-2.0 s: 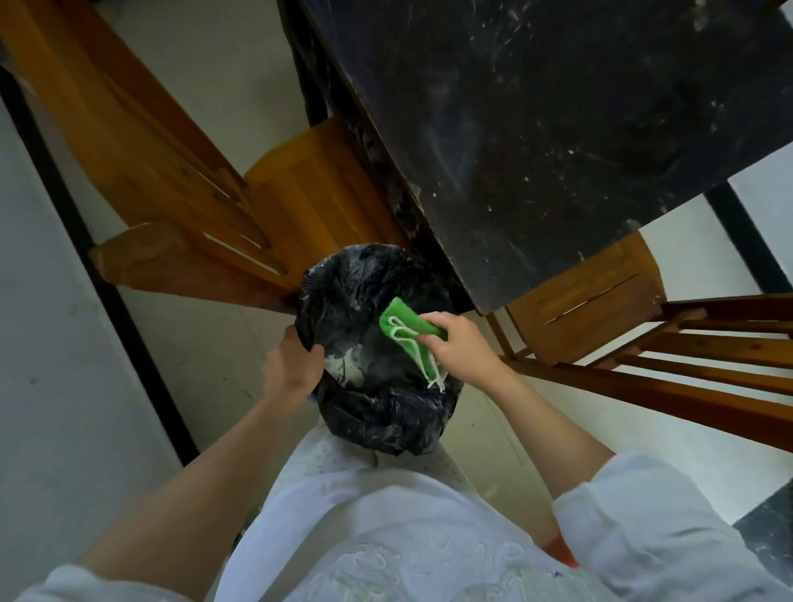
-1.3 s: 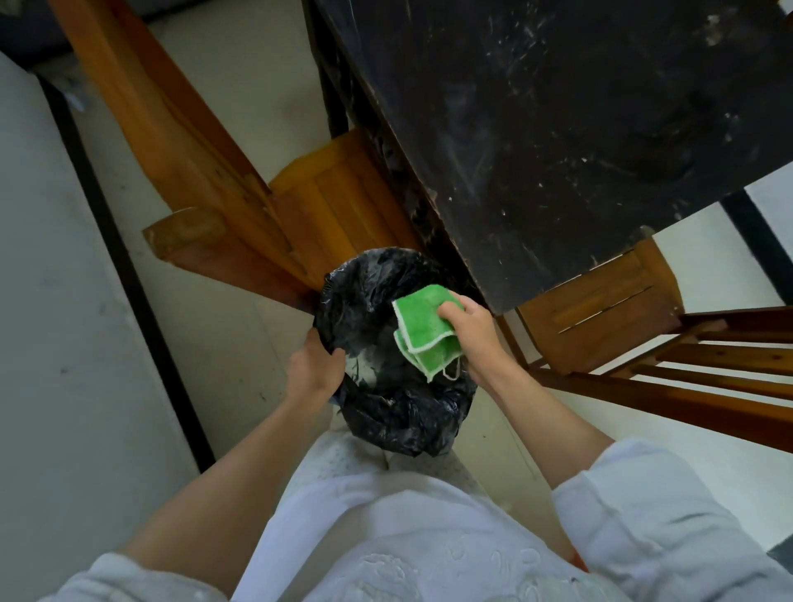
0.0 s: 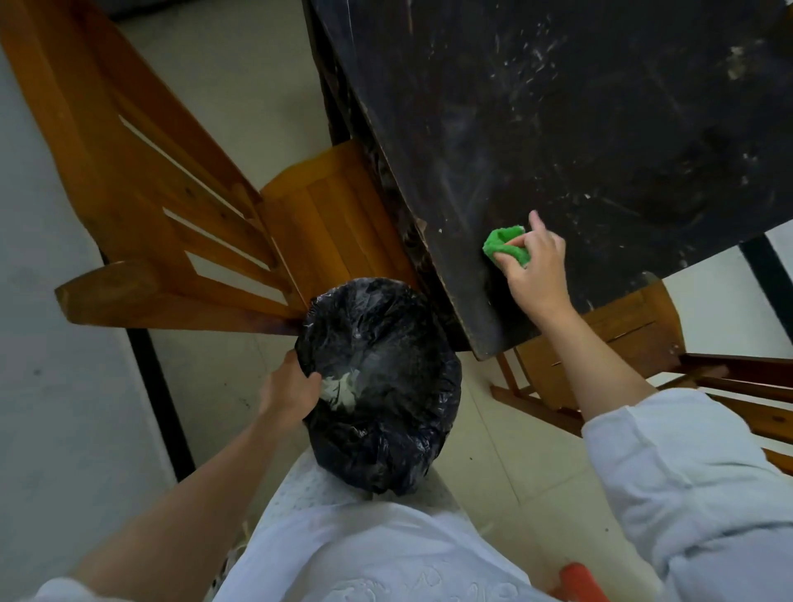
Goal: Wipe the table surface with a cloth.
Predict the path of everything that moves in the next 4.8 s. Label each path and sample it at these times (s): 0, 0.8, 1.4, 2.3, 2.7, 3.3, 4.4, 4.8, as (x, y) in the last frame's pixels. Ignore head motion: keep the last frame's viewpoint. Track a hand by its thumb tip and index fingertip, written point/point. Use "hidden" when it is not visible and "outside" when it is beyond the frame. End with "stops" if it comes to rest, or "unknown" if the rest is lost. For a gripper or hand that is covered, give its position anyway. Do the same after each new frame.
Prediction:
trash bin with black liner: (379, 384) (382, 374) (383, 373) (385, 368) (384, 371) (380, 387) outside outside
green cloth: (506, 245) (431, 223) (454, 107) (508, 257) (455, 238) (527, 276) outside outside
left hand: (313, 369)/(300, 355) (317, 357)/(307, 349) (318, 352)/(311, 344) (326, 353)/(315, 344) (324, 355)/(316, 343) (320, 367)/(310, 354) (615, 559)/(605, 525) outside/(730, 589)
right hand: (497, 255)/(506, 249) (437, 241)/(432, 213) (455, 125)/(458, 97) (522, 271)/(512, 247) (472, 258)/(460, 223) (523, 302)/(535, 268) outside outside

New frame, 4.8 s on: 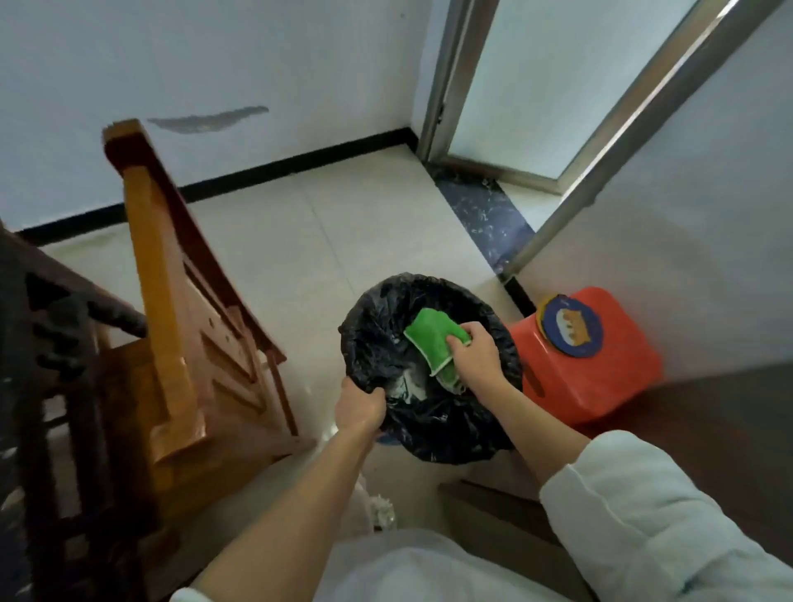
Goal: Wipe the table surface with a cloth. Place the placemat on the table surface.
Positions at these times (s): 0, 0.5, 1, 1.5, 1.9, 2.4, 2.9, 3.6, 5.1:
trash bin with black liner: (428, 370) (470, 256) (507, 242) (509, 268) (503, 267) (514, 261) (514, 261) (514, 261) hidden
green cloth: (436, 343) (513, 261) (539, 245) (523, 274) (550, 267) (650, 329) (640, 355) (640, 355) hidden
blue dog placemat: (571, 326) (571, 326) (571, 326) (571, 326) (571, 326) (571, 326) (571, 329) (573, 230) outside
left hand: (379, 388)/(369, 383) (435, 267)/(422, 264) (477, 256)/(473, 250) (487, 278)/(489, 273) (499, 276)/(483, 275) (589, 300)/(592, 295) (572, 315)/(568, 298) (583, 206)/(584, 216) outside
right hand: (450, 335)/(452, 333) (527, 256)/(529, 259) (551, 243)/(552, 246) (532, 274)/(534, 276) (560, 270)/(563, 269) (658, 336)/(670, 340) (577, 349)/(582, 355) (594, 246)/(591, 246) outside

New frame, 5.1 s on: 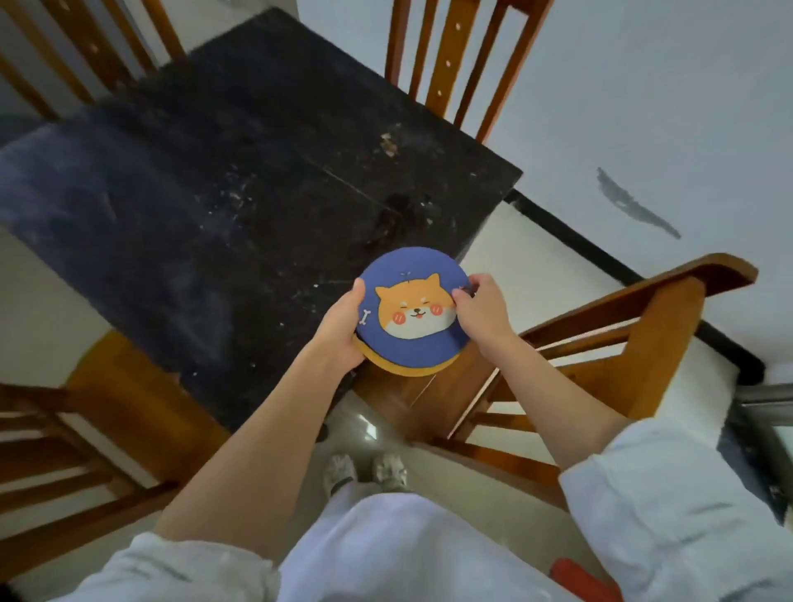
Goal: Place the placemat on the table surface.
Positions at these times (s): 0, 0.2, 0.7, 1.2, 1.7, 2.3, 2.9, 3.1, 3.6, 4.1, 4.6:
blue dog placemat: (413, 307) (370, 306) (376, 270) stops
brown bear placemat: hidden hidden (323, 341) (304, 345) (240, 298) (214, 313) (193, 280) (181, 289) (184, 304) (162, 285) (162, 285)
yellow rabbit placemat: hidden hidden hidden hidden hidden hidden (82, 284) (59, 309) (35, 312) (127, 316) (172, 528)
left hand: (366, 281)/(388, 285) (313, 298)/(340, 296) (267, 319)/(281, 321) (251, 324)/(270, 324) (160, 313)/(200, 300) (155, 282)/(189, 283) (18, 297)/(61, 292) outside/(28, 321) outside/(11, 325) (56, 326)/(92, 308) (117, 537)/(147, 515)
right hand: (457, 285)/(465, 277) (409, 275)/(412, 268) (399, 238)/(393, 228) (392, 239)/(394, 224) (270, 281)/(265, 265) (229, 291)/(256, 284) (224, 251)/(211, 239) (209, 260)/(194, 249) (194, 265)/(199, 256) (171, 280)/(177, 287) (200, 469)/(199, 475)

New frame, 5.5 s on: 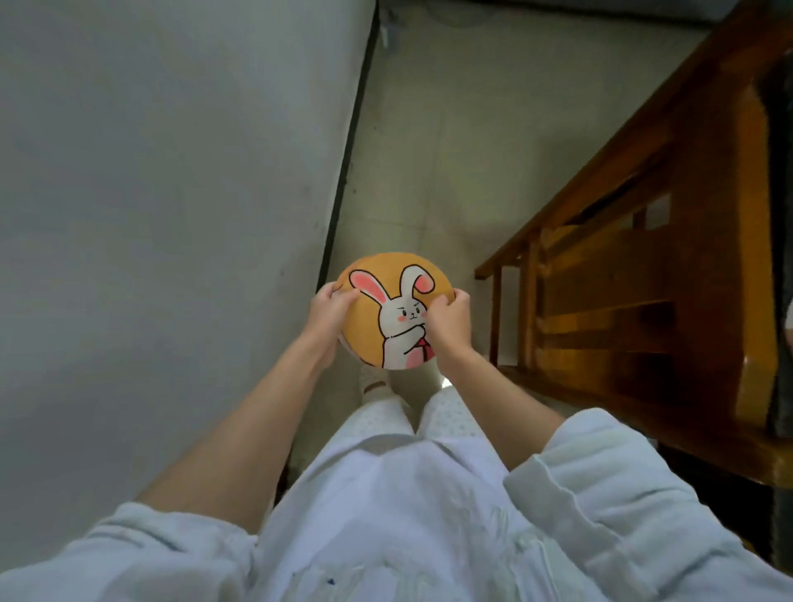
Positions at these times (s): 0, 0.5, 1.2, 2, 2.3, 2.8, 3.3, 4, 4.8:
yellow rabbit placemat: (394, 310) (437, 108) outside outside outside outside outside outside outside
left hand: (361, 288)/(355, 281) (414, 67)/(414, 61) outside outside outside outside outside outside outside
right hand: (442, 297)/(446, 289) (492, 106)/(492, 101) outside outside outside outside outside outside outside

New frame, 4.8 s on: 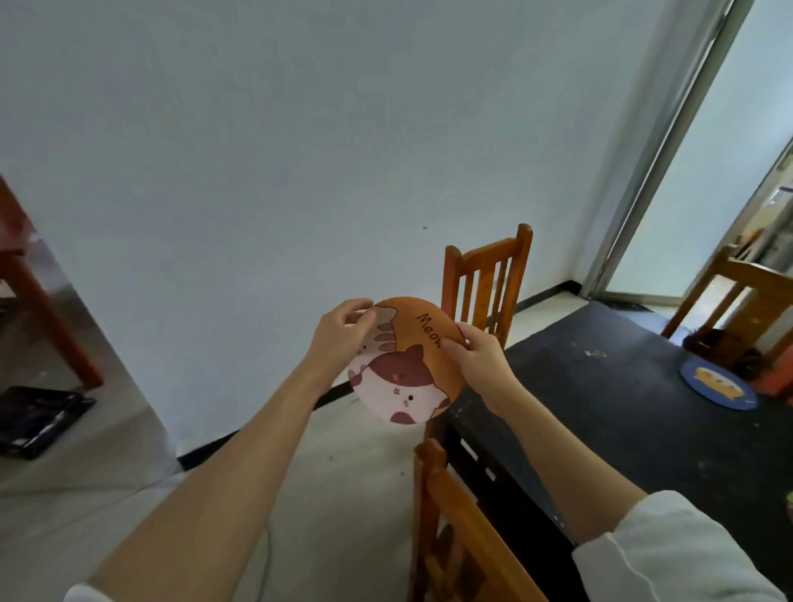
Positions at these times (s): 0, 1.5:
orange cat placemat: (406, 360) (536, 338)
left hand: (373, 306)/(377, 299) (502, 322)/(509, 318)
right hand: (443, 329)/(436, 323) (558, 345)/(556, 340)

